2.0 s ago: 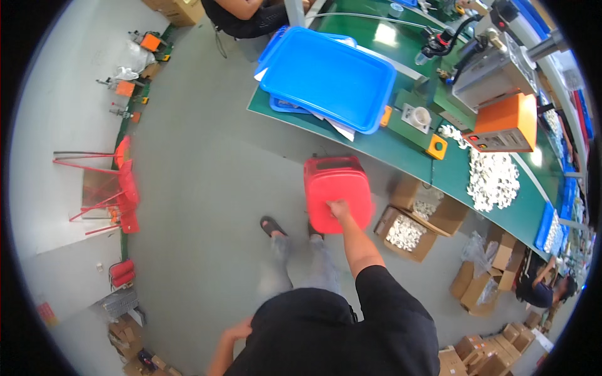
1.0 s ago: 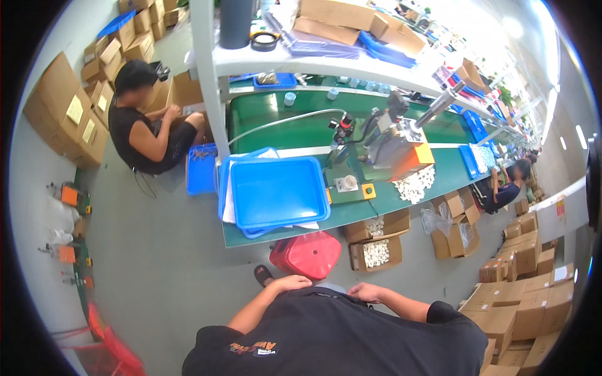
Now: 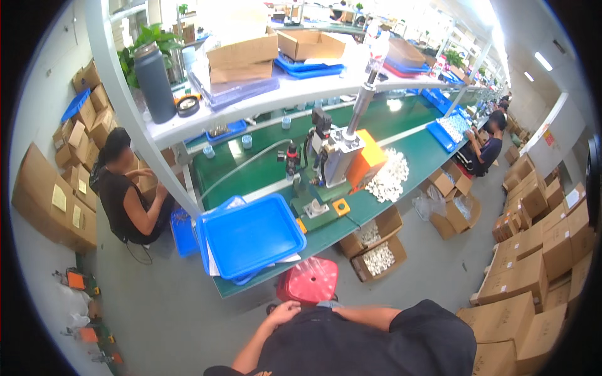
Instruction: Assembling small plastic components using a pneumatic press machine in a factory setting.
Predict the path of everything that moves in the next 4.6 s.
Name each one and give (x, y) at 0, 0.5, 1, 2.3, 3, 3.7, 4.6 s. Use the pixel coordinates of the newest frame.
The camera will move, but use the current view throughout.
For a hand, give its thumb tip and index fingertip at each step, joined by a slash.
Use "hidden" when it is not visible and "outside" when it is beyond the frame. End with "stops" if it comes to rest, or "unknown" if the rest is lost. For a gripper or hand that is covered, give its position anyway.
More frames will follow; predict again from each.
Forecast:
white earbud case: hidden hidden (299, 300) (312, 299) (340, 301) (357, 292) (352, 276)
left hand: (300, 309)/(299, 305) (294, 310)/(293, 305) (306, 309)/(299, 298) (312, 306)/(307, 295) (345, 308)/(345, 293) (360, 298)/(364, 286) (357, 286)/(356, 277)
right hand: (315, 307)/(311, 311) (322, 319)/(317, 318) (304, 305)/(295, 296) (313, 303)/(309, 293) (338, 296)/(329, 292) (351, 283)/(346, 281) (353, 273)/(344, 270)

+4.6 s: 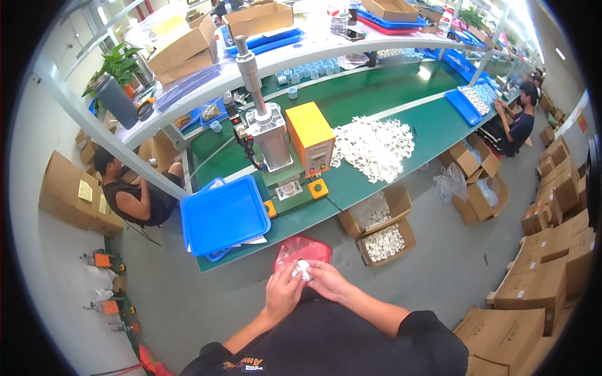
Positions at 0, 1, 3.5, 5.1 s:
white earbud case: (302, 270) (302, 274) (331, 267) (284, 267)
left hand: (302, 282)/(301, 272) (306, 282)/(298, 279) (254, 302)/(247, 297) (289, 274)/(277, 261)
right hand: (307, 267)/(299, 262) (302, 273)/(300, 265) (335, 264)/(333, 257) unknown

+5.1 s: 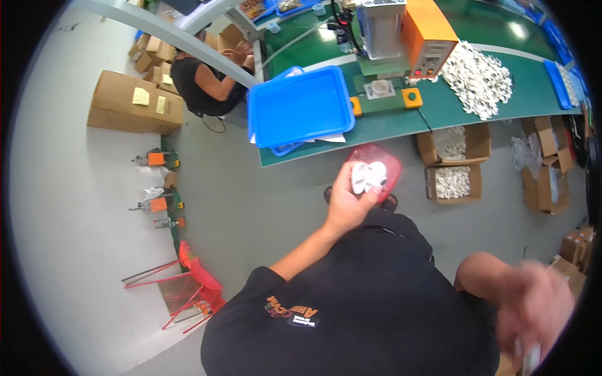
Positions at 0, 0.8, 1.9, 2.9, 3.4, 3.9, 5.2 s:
red plastic stool: (381, 167) (381, 167) (381, 167) (381, 167) (381, 167) (381, 167) (373, 183)
white earbud case: (369, 177) (373, 165) (377, 172) (412, 237) hidden hidden hidden
left hand: (372, 186)/(362, 167) (374, 166)/(380, 158) (383, 180)/(376, 158) (401, 233)/(394, 227) (366, 213)/(371, 210) (353, 192)/(358, 187) (368, 176)/(364, 171)

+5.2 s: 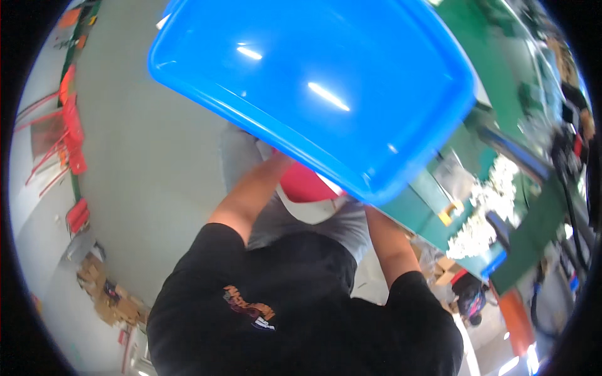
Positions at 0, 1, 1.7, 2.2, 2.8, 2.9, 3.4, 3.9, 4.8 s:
red plastic stool: (306, 182) hidden (312, 164) stops
blue plastic tray: (315, 85) (315, 85) (315, 85) (315, 85) (315, 85) (321, 69) (356, 68) (396, 77) (387, 126)
blue plastic tray: outside outside outside outside outside outside outside outside (277, 64)
newspaper sheet with color photo: (329, 172) (329, 172) (329, 172) (329, 172) (329, 172) (329, 172) (295, 64) (244, 57) (244, 46)
left hand: (306, 152)/(307, 140) (323, 167)/(329, 163) (345, 155)/(347, 148) (344, 165)/(349, 152) (152, 88)/(152, 76) (156, 26)/(166, 15) outside (138, 24)/(139, 11) (130, 59)/(133, 42)
right hand: (338, 170)/(341, 163) (338, 147)/(342, 141) (322, 181)/(321, 162) (412, 210)/(431, 200) (401, 140)/(444, 127) (406, 132)/(442, 115) (454, 161)/(469, 131) (459, 173)/(475, 139) (355, 140)/(381, 113)

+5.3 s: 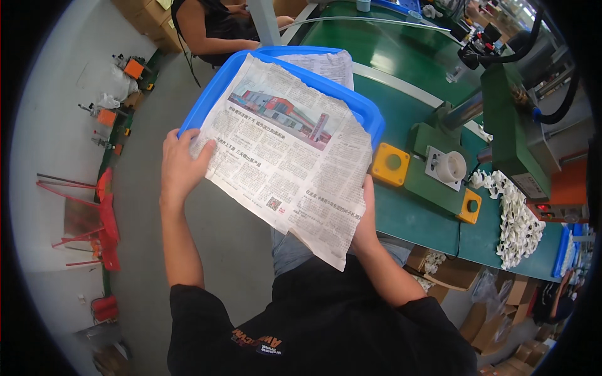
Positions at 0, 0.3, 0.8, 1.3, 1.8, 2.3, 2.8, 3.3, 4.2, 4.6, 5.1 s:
blue plastic tray: (374, 122) (386, 125) (349, 141) (374, 154) (367, 209) (394, 244) (411, 254) (405, 248) (486, 254) (492, 245) (489, 236)
blue plastic tray: (282, 127) (300, 132) (284, 134) (315, 148) (358, 210) (387, 249) (403, 260) (393, 248) (489, 293) (489, 290) (486, 283)
newspaper sheet with color photo: (282, 155) (292, 151) (260, 146) (272, 157) (242, 92) (256, 103) (290, 95) (335, 91) (306, 46) outside outside
torn crumpled newspaper sheet: (325, 68) (325, 68) (325, 68) (325, 68) (325, 68) (325, 68) (325, 68) (316, 75) (297, 92) (275, 47) (265, 48)
left hand: (211, 143)/(196, 132) (211, 143)/(194, 140) (205, 148)/(186, 142) (191, 155)/(184, 148) (234, 39)/(247, 28) (247, 44)/(249, 36) (272, 41)/(270, 28) (309, 138)/(336, 113) (287, 69)/(278, 66) outside outside
right hand: (335, 184)/(346, 178) (345, 186)/(344, 179) (313, 192)/(332, 182) (342, 213)/(358, 208) (387, 269)/(405, 258) (434, 316)/(449, 292) (441, 320)/(452, 303) (428, 308)/(444, 285) (460, 339)/(460, 331) (467, 338)/(465, 330) (468, 333)/(465, 324)

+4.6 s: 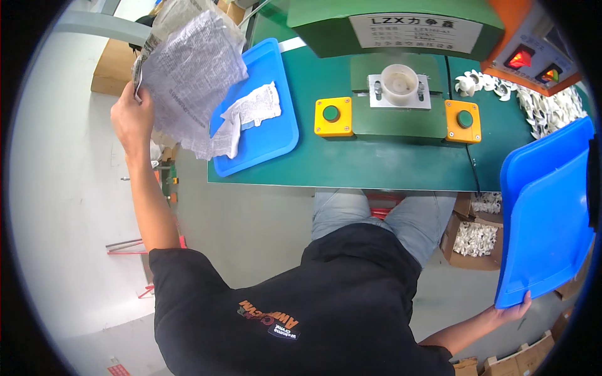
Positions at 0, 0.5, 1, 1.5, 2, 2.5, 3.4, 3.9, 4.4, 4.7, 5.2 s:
blue plastic tray: (536, 162) (529, 151) (523, 163) (534, 207) (485, 301) (477, 261) stops
blue plastic tray: (550, 221) (545, 214) (544, 219) (549, 244) (490, 297) (477, 257) (472, 256) stops
newspaper sheet with color photo: (183, 23) (156, 56) (250, 95) (257, 84) (257, 84) (257, 84) (266, 94) (202, 138) (335, 167) (520, 268) (489, 205)
torn crumpled newspaper sheet: (198, 85) (180, 97) (229, 123) hidden hidden hidden (213, 113) (140, 136) (293, 265) (490, 223) (479, 204)
blue plastic tray: (256, 111) (256, 111) (256, 111) (256, 111) (256, 111) (256, 111) (256, 111) (256, 111) (256, 111) (256, 111) (271, 113)
left hand: (141, 87)/(139, 87) (129, 91)/(126, 84) (286, 159)/(277, 126) (268, 143)/(270, 120) (270, 136)/(270, 117) (274, 141)/(272, 121) (232, 127)/(210, 122) (171, 163)/(166, 152) (327, 271)/(322, 232) (265, 151)/(253, 134) (284, 163)/(279, 160)
right hand: (531, 292)/(531, 278) (530, 285)/(529, 271) (519, 293)/(522, 279) (520, 302)/(526, 291) (478, 320)/(477, 332) (483, 278)/(483, 278) (348, 214)/(346, 207) (295, 225)/(290, 199) (401, 221)/(408, 183) (486, 268)/(490, 259) (509, 207)/(515, 220)

